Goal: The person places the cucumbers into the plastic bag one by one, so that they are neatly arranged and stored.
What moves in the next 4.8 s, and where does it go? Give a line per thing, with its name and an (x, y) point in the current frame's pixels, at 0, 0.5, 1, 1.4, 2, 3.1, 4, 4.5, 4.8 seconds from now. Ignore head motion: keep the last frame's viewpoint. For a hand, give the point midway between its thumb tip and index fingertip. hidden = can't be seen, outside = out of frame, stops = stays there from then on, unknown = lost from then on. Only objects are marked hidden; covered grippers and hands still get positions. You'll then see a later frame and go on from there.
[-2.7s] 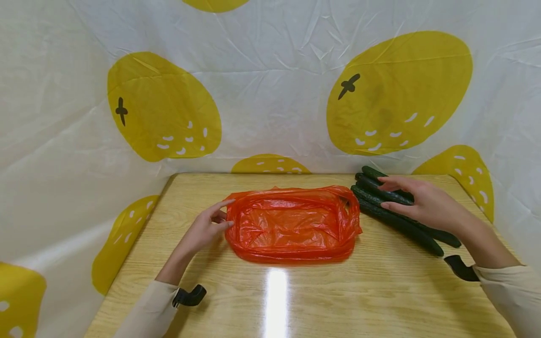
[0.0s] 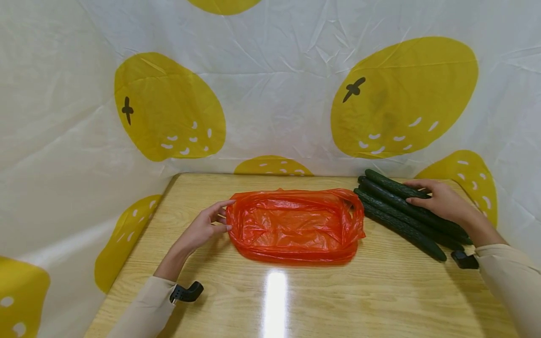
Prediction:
curved dark green cucumber: (413, 195) (412, 195) (411, 193) (403, 192) (382, 195) (337, 211) (307, 220) (298, 214) (290, 215)
right hand: (411, 192) (413, 192) (414, 192) (407, 192) (388, 196) (344, 215) (314, 223) (305, 219) (299, 219)

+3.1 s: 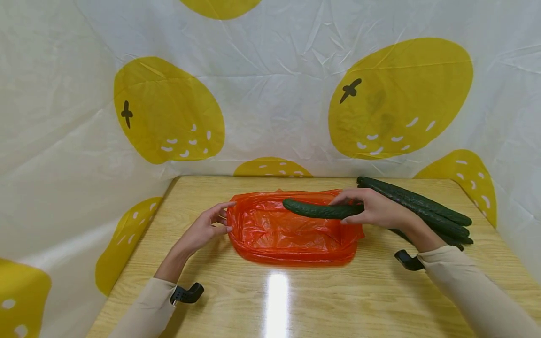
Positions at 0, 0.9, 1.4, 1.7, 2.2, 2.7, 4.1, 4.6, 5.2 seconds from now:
curved dark green cucumber: (335, 211) (305, 220) (296, 215) (288, 215) (288, 228) (293, 233) (290, 246) stops
right hand: (342, 215) (312, 223) (303, 219) (297, 220) (293, 231) (293, 235) (295, 248) (306, 245) (321, 242)

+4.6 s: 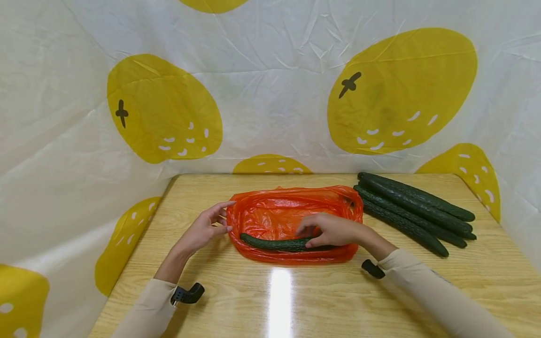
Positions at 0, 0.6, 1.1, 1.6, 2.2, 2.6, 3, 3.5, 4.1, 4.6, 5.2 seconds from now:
right hand: (306, 244) (321, 240) (339, 230) (358, 214) (377, 197) (391, 192) (400, 193) (407, 197) (411, 200) stops

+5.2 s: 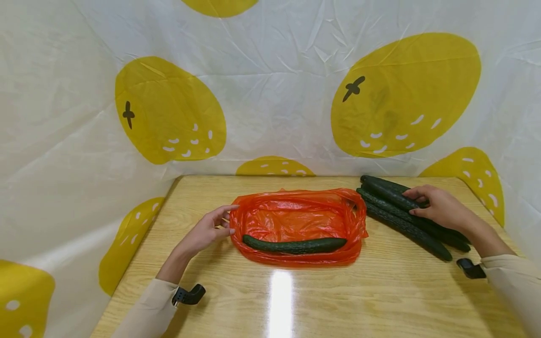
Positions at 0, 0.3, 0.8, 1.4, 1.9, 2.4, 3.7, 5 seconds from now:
straight dark green cucumber: (416, 207) (417, 207) (416, 208) (415, 212) (411, 213) (404, 205) (365, 198) (324, 203)
right hand: (413, 204) (413, 204) (409, 205) (411, 211) (408, 213) (402, 205) (365, 200) (327, 205)

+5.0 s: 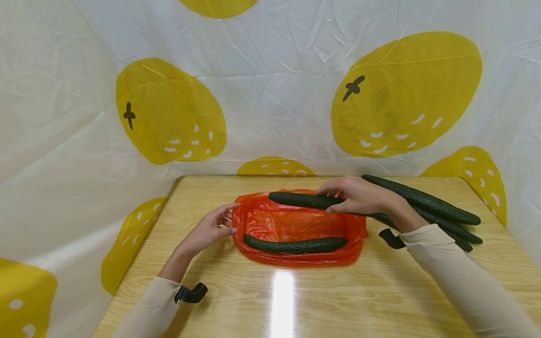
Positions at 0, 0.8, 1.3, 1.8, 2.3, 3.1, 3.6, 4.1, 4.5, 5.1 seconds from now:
straight dark green cucumber: (324, 203) (304, 208) (300, 213) (298, 221) (298, 228) stops
right hand: (327, 205) (307, 211) (302, 217) (301, 223) (300, 231) (299, 235) (299, 234) (303, 232) (306, 231) (317, 228)

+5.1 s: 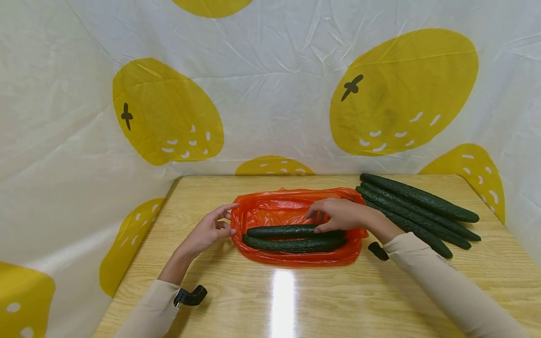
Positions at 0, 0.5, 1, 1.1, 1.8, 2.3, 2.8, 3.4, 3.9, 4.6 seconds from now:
right hand: (316, 227) (328, 222) (339, 215) (342, 212) (358, 203) (371, 196) (383, 190) (393, 188) (401, 188) (406, 190)

